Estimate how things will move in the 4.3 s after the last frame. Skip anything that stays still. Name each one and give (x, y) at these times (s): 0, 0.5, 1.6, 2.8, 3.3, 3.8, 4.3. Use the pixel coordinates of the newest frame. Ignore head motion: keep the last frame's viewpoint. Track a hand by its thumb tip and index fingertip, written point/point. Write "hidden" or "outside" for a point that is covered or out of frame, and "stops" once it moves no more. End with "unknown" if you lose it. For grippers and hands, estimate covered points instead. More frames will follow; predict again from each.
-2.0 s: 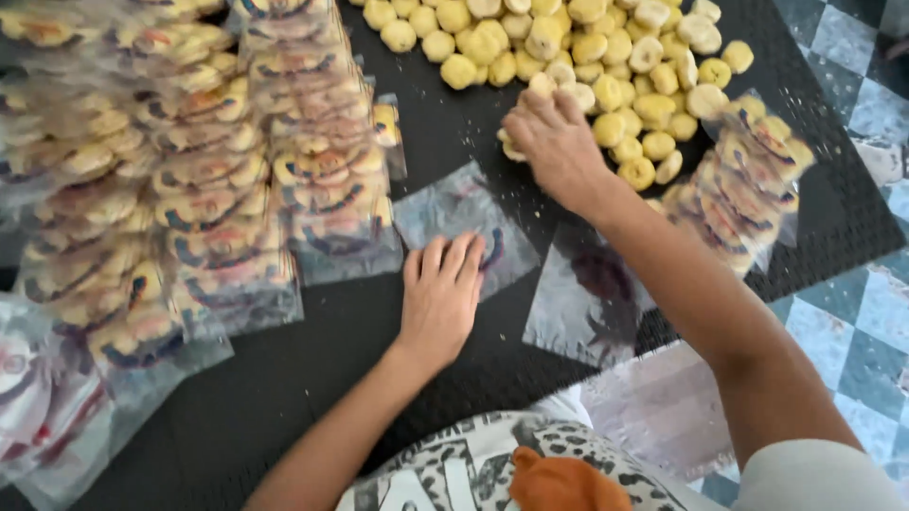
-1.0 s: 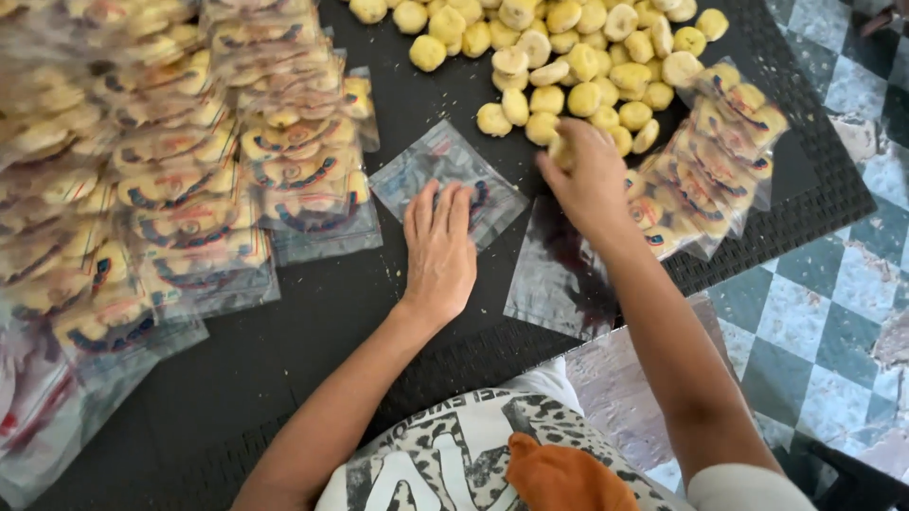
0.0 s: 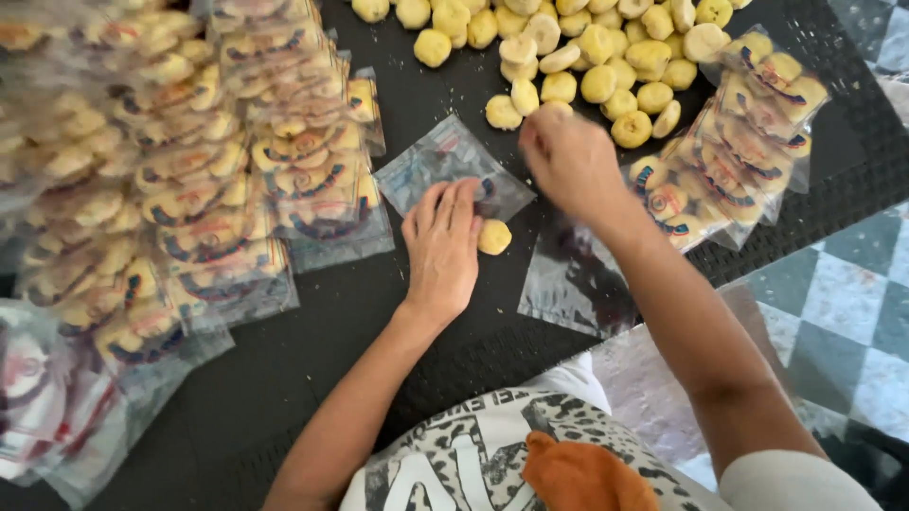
round yellow cookie: hidden hidden hidden (422, 190) (411, 161) (412, 173) (402, 181)
round yellow cookie: (493, 237) (513, 217) hidden (456, 185) (445, 155) (440, 156) (425, 156)
round yellow cookie: (524, 97) (524, 97) (495, 203) (487, 168) (477, 150) (472, 141) (447, 134)
round yellow cookie: (557, 112) (557, 112) (557, 112) (557, 112) (557, 112) (557, 112) (553, 140)
left hand: (480, 217)/(475, 181) (463, 208)/(466, 169) (478, 204)/(478, 180) (436, 223)/(439, 213) (433, 224)/(437, 182) (446, 229)/(449, 188) (478, 212)/(477, 182)
right hand: (526, 143)/(527, 137) (501, 230)/(527, 212) (500, 228)/(500, 217) (504, 240)/(490, 210) (495, 217)/(466, 169) (513, 206)/(487, 155) (494, 141)/(494, 97)

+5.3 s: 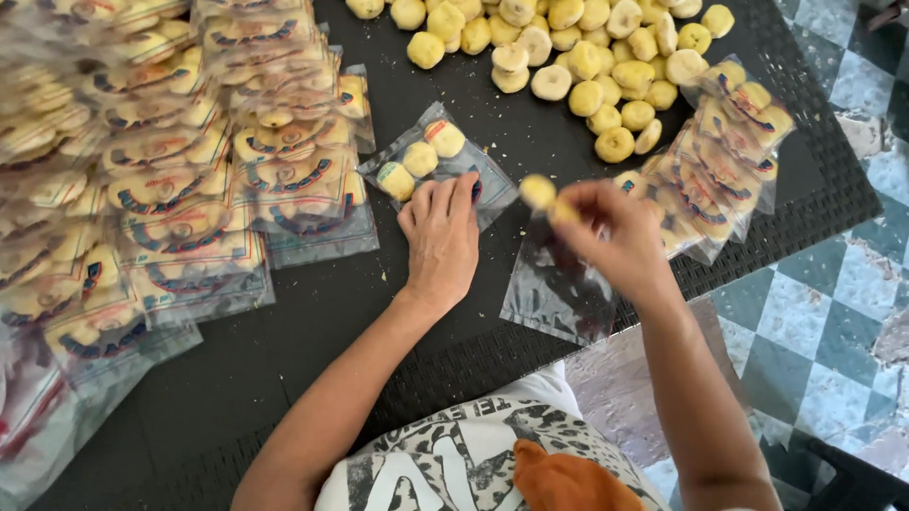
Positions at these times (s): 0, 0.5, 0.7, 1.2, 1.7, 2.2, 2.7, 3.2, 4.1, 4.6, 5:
clear printed plastic bag: (438, 170) (432, 174) (432, 174) (436, 168) (427, 172) (426, 175) (418, 173) (417, 171) (446, 167) (453, 154) (451, 154)
round yellow cookie: (395, 180) (395, 180) (395, 180) (395, 180) (395, 180) (395, 180) (395, 180) (371, 165) (412, 143) (419, 132) (418, 128)
round yellow cookie: (419, 159) (419, 159) (419, 159) (419, 159) (419, 159) (419, 159) (419, 159) (399, 148) (444, 139) (452, 127) (451, 124)
round yellow cookie: (445, 138) (445, 138) (445, 138) (445, 138) (445, 138) (445, 138) (445, 138) (429, 137) (477, 139) (484, 129) (484, 124)
round yellow cookie: (537, 190) (477, 261) (477, 261) (487, 259) (498, 216) (496, 221) (483, 204) (453, 168) (481, 170) stops
round yellow cookie: (564, 213) (503, 230) (491, 215) (480, 204) hidden hidden hidden (423, 174) (451, 173) stops
left hand: (466, 208)/(475, 180) (457, 217)/(460, 189) (460, 211)/(462, 183) (488, 209)/(484, 179) (474, 216)/(474, 190) (471, 231)/(475, 198) (463, 203)/(472, 180) (431, 224)/(410, 168) (458, 226)/(436, 161) (420, 195)/(425, 185) (415, 204)/(416, 210)
right hand: (553, 229)/(560, 203) (491, 242)/(503, 215) (476, 228)/(508, 209) (473, 272)/(488, 243) (495, 234)/(509, 209) (495, 237)/(510, 216) (467, 223)/(480, 177) (475, 183)/(468, 184) (486, 188)/(481, 168) (434, 204)/(419, 160) (422, 172)/(432, 156)

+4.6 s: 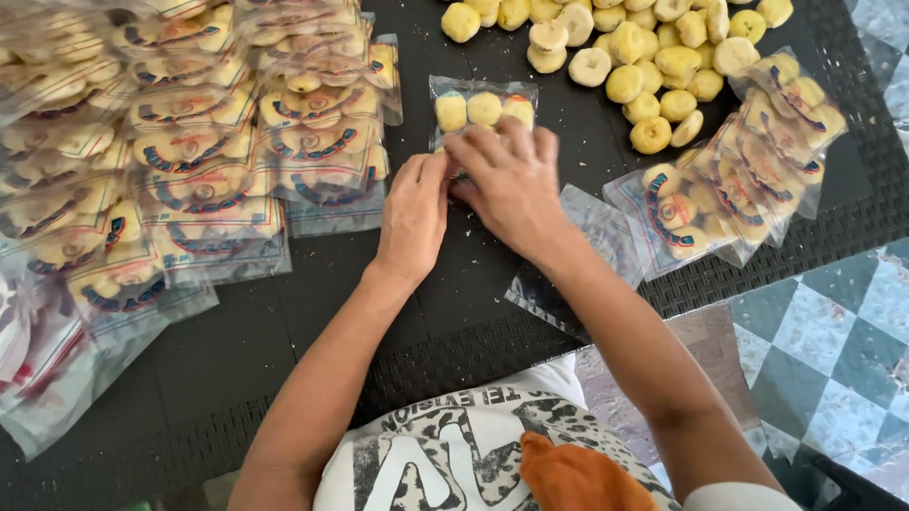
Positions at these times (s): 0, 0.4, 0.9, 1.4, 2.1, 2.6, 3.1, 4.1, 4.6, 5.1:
clear printed plastic bag: (483, 136) (482, 136) (480, 147) (461, 160) outside outside outside outside stops
clear printed plastic bag: hidden hidden hidden hidden hidden hidden hidden outside (228, 373) (231, 404)
clear printed plastic bag: hidden hidden hidden hidden hidden hidden hidden (2, 303) (208, 342) (208, 342)
round yellow cookie: (450, 111) (449, 107) (440, 123) (408, 168) hidden hidden hidden hidden hidden hidden
round yellow cookie: (484, 108) (482, 105) (472, 117) (439, 156) hidden hidden hidden hidden hidden hidden
left hand: (445, 177)/(450, 167) (438, 186)/(439, 192) (462, 190)/(469, 178) (448, 197)/(466, 193) outside outside outside (94, 287)/(72, 297) outside outside
right hand: (458, 187)/(447, 141) (448, 154)/(460, 138) (530, 180)/(525, 177) (487, 177)/(482, 181) outside outside (195, 36)/outside (216, 144)/(144, 90) (270, 357)/(260, 352) (265, 391)/(262, 380)

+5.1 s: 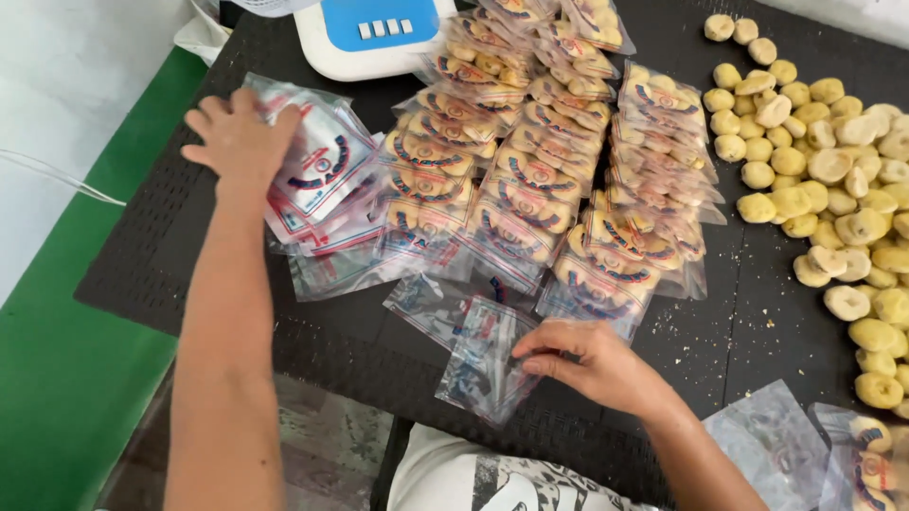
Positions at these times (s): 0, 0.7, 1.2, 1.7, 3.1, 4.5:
clear printed plastic bag: (486, 358) (491, 370) (653, 318) (732, 342) (739, 321) (752, 315)
left hand: (292, 111)/(259, 108) (310, 99)/(294, 105) (653, 346)/(676, 287) (752, 362)/(735, 361) (750, 356)/(767, 363) (748, 363)/(774, 341)
right hand: (524, 366)/(517, 356) (526, 380)/(519, 372) (665, 319)/(666, 297) (819, 385)/(836, 365) (800, 274)/(830, 244) (806, 302)/(850, 296)

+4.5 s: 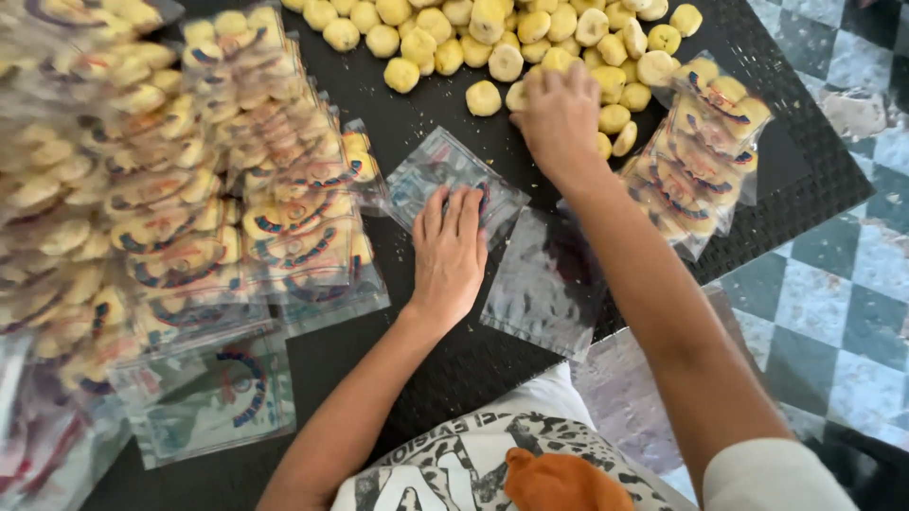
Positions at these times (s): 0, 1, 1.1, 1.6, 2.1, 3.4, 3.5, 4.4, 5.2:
clear printed plastic bag: (447, 187) (442, 188) (438, 188) (435, 188) (444, 198) (431, 189) (429, 185) (438, 173) (437, 174)
round yellow cookie: (518, 97) hidden hidden hidden hidden (428, 168) (427, 166) (405, 162) (408, 167)
round yellow cookie: hidden (524, 145) (532, 171) (498, 218) (492, 220) (457, 155) (452, 149) (424, 138) (425, 143)
left hand: (480, 227)/(478, 195) (483, 220)/(482, 192) (486, 221)/(482, 193) (479, 223)/(485, 195) (471, 239)/(471, 204) (434, 226)/(443, 193) (432, 226)/(439, 190) (452, 220)/(460, 186) (464, 203)/(463, 175)
right hand: (510, 120)/(533, 88) (518, 160)/(527, 132) (517, 184)/(535, 156) (490, 236)/(500, 197) (505, 238)/(507, 235) (500, 209)/(476, 168) (499, 210)/(471, 165) (487, 119)/(466, 80) (526, 139)/(511, 139)

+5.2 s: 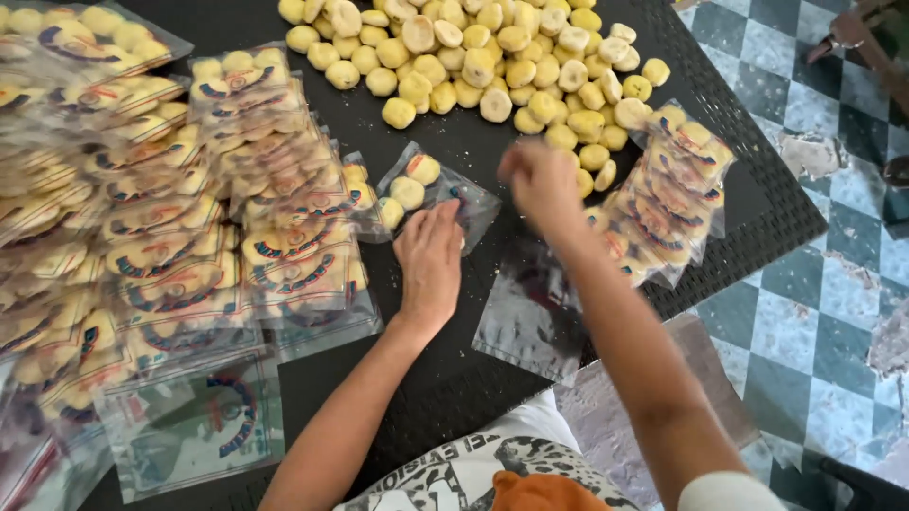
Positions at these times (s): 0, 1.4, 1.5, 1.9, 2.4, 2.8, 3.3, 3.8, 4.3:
round yellow cookie: (388, 213) (388, 213) (388, 213) (388, 213) (402, 208) (398, 208) (400, 208) (396, 207) (410, 182)
round yellow cookie: (406, 193) (406, 193) (406, 193) (406, 193) (429, 199) (425, 196) (426, 196) (422, 193) (438, 176)
round yellow cookie: (423, 169) (423, 169) (423, 169) (423, 169) (455, 185) (450, 181) (451, 182) (445, 178) (467, 174)
round pale cookie: (494, 105) hidden hidden hidden (457, 251) hidden hidden hidden hidden
round yellow cookie: (528, 119) (502, 224) (490, 234) (470, 213) (485, 242) (484, 237) (483, 231) (482, 225) (478, 203)
left hand: (459, 228)/(458, 202) (464, 233)/(457, 202) (467, 237)/(457, 203) (464, 245)/(459, 212) (449, 266)/(451, 230) (445, 267)/(439, 226) (445, 265)/(434, 232) (484, 257)/(472, 217) (465, 198)/(468, 199)
right hand: (516, 171)/(502, 170) (486, 237)/(503, 215) (475, 246)/(498, 229) (473, 219)/(479, 202) (471, 253)/(478, 229) (457, 259)/(456, 234) (461, 252)/(454, 224) (492, 238)/(496, 221) (490, 243)/(496, 245)

